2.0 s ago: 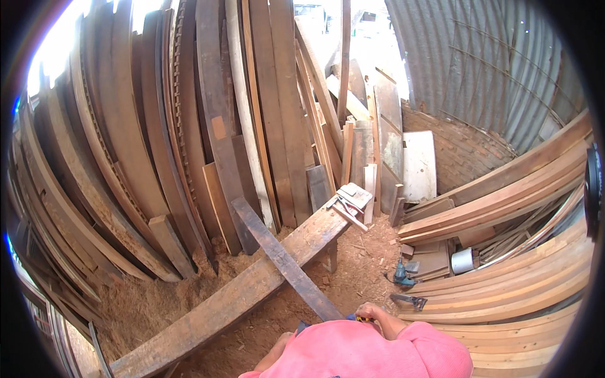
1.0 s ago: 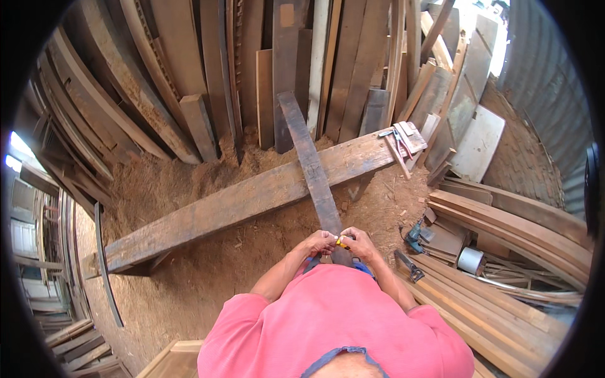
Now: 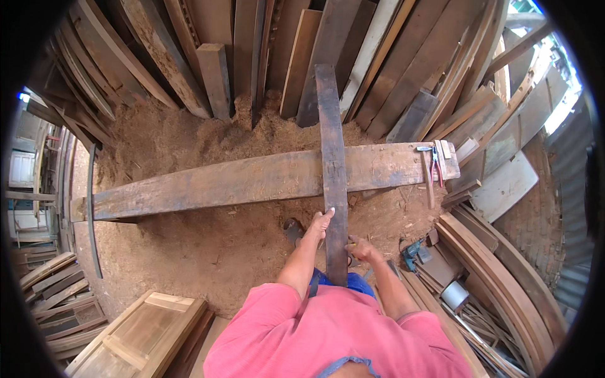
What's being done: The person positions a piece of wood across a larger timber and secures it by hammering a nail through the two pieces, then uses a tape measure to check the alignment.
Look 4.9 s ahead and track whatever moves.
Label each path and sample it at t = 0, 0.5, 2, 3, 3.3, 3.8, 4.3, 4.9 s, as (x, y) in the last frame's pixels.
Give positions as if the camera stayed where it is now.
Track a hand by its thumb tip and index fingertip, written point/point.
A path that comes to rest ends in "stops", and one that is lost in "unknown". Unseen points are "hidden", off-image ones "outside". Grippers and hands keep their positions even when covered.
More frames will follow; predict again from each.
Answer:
dark wooden plank: (334, 168) (308, 161) (314, 163) (314, 163) (314, 163) (308, 164) (294, 172) (303, 173)
yellow tape measure: (351, 248) (335, 241) (340, 236) (265, 218) (214, 207) (281, 186) (349, 182) (363, 171)
left hand: (336, 210)/(329, 214) (314, 208)/(315, 211) (211, 231)/(210, 231) (184, 212)/(188, 210) (231, 224)/(234, 224) (310, 204)/(291, 190) (315, 192)/(289, 184) (325, 185)/(294, 187)
right hand: (349, 247)/(349, 241) (327, 245)/(331, 243) (336, 247)/(333, 240) (260, 225)/(257, 217) (208, 214)/(212, 206) (280, 193)/(279, 180) (350, 191)/(344, 177) (363, 177)/(358, 166)

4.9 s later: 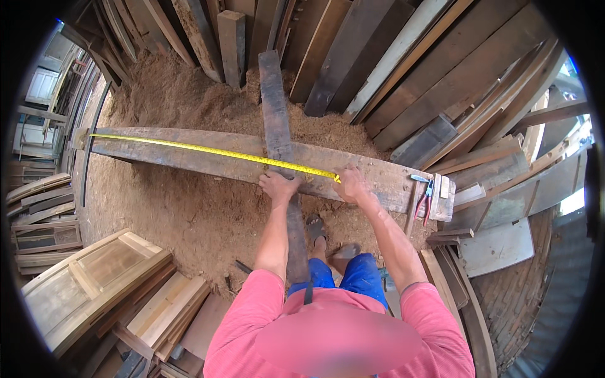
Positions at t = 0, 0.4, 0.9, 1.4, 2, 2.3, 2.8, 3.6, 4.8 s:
dark wooden plank: (281, 161) (304, 176) (320, 179) (321, 179) (313, 176) (314, 176) (313, 175) stops
yellow tape measure: (338, 179) (343, 170) (359, 173) (359, 175) (359, 175) (359, 173) (360, 174) (359, 175) (318, 196)
left hand: (298, 180)/(267, 173) (311, 209)/(285, 192) (325, 214)/(298, 192) (328, 199)/(302, 182) (320, 192)/(295, 177) (322, 192)/(296, 175) (323, 192)/(297, 177) (322, 190)/(294, 177) (314, 197)/(289, 177)
right hand: (336, 185)/(336, 171) (340, 178)/(339, 165) (356, 179)/(354, 166) (356, 180)/(354, 167) (355, 180)/(354, 167) (357, 179)/(355, 166) (357, 180)/(355, 168) (356, 181)/(353, 167) (313, 201)/(305, 194)

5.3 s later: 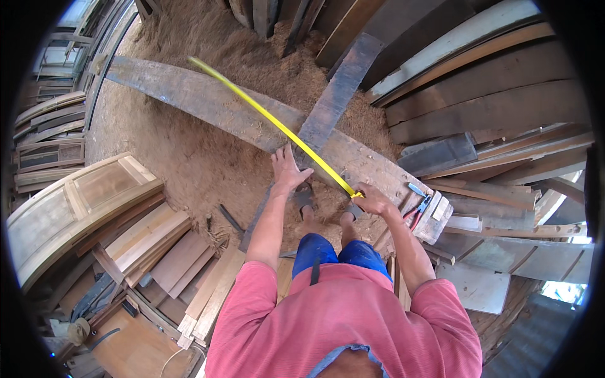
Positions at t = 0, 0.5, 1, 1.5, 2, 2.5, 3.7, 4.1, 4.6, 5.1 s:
dark wooden plank: (305, 146) (304, 144) (305, 139) (296, 135) (292, 136) (304, 143) (308, 142) (307, 145) (310, 142) (311, 140)
yellow tape measure: (357, 196) (377, 204) (379, 195) (375, 198) stops
hammer with wooden handle: (402, 208) (402, 208) (402, 208) (402, 208) (398, 215) (401, 211) (340, 164) (343, 161) (345, 160) (337, 145)
left hand: (309, 171)/(287, 144) (306, 171)/(283, 141) (306, 162)/(289, 133) (293, 158)/(282, 134) (290, 153)/(286, 141) (307, 163)/(285, 136) (313, 160)/(289, 136) (312, 165)/(289, 140) (316, 162)/(293, 137) (317, 162)/(293, 138)
right hand: (353, 200)/(353, 192) (370, 206)/(372, 195) (368, 198)/(388, 184) (370, 196)/(385, 186) (397, 207)/(408, 203) (400, 207)/(410, 200) (341, 168)/(338, 169) (343, 171)/(346, 162) (342, 180)/(350, 180) (341, 166)/(349, 156)

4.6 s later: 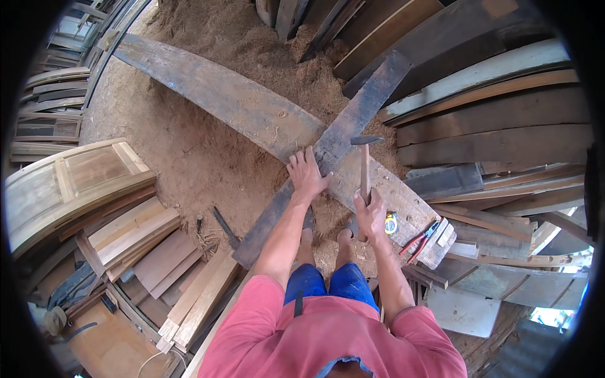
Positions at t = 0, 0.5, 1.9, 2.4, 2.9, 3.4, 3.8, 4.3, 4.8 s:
yellow tape measure: (390, 223) (390, 223) (390, 223) (390, 223) (390, 223) (390, 223) (390, 223) (383, 215) (358, 226)
hammer with wooden handle: (365, 178) (358, 161) (363, 164) (367, 168) (362, 177) (417, 209) (409, 224) stops
left hand: (329, 176)/(308, 146) (330, 176)/(308, 147) (335, 173)/(316, 145) (336, 174)/(317, 146) (333, 177)/(311, 149) (302, 171)/(285, 158) (301, 173)/(294, 169) (301, 173)/(295, 168) (295, 180)/(282, 170)
right hand: (357, 198)/(364, 198) (357, 183)/(366, 173) (362, 183)/(371, 179) (364, 189)/(374, 187) (356, 199)/(368, 196) (406, 216)/(402, 222) (394, 235)/(405, 234) (374, 223)/(389, 207) (352, 221)/(355, 207)

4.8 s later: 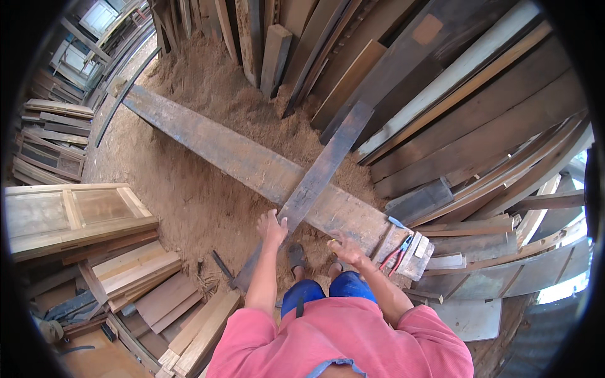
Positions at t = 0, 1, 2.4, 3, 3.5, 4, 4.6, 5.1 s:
dark wooden plank: (307, 192) (304, 199) (304, 199) (304, 199) (304, 199) (301, 205) (302, 200) (306, 195)
yellow tape measure: (333, 244) (315, 236) (313, 257) (204, 158) (221, 153) (321, 179) (336, 188) (347, 191)
left hand: (280, 216)/(270, 209) (253, 212)/(252, 210) (192, 159)/(195, 165) (256, 233)/(252, 228) (228, 278)/(226, 279) (240, 284)/(240, 284) (235, 278)/(232, 278) (284, 221)/(268, 203)
right hand: (330, 243)/(333, 233) (315, 244)/(314, 237) (337, 262)/(336, 254) (215, 159)/(220, 162) (231, 149)/(237, 150) (332, 185)/(333, 176) (338, 196)/(338, 184) (349, 201)/(351, 188)

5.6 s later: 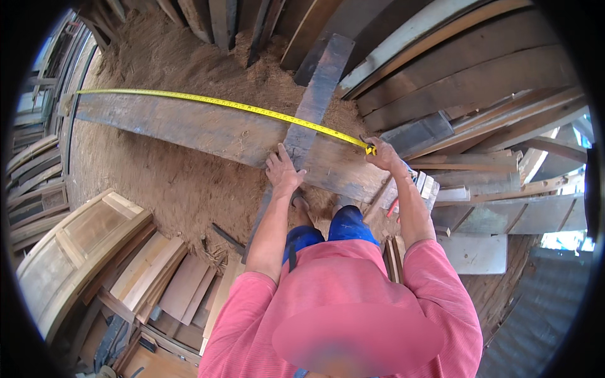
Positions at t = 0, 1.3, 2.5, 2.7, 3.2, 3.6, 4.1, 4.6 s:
yellow tape measure: (371, 150) (399, 166) (406, 170) stops
right hand: (367, 158)/(367, 141) (395, 173)/(396, 157) (403, 176)/(405, 159) stops

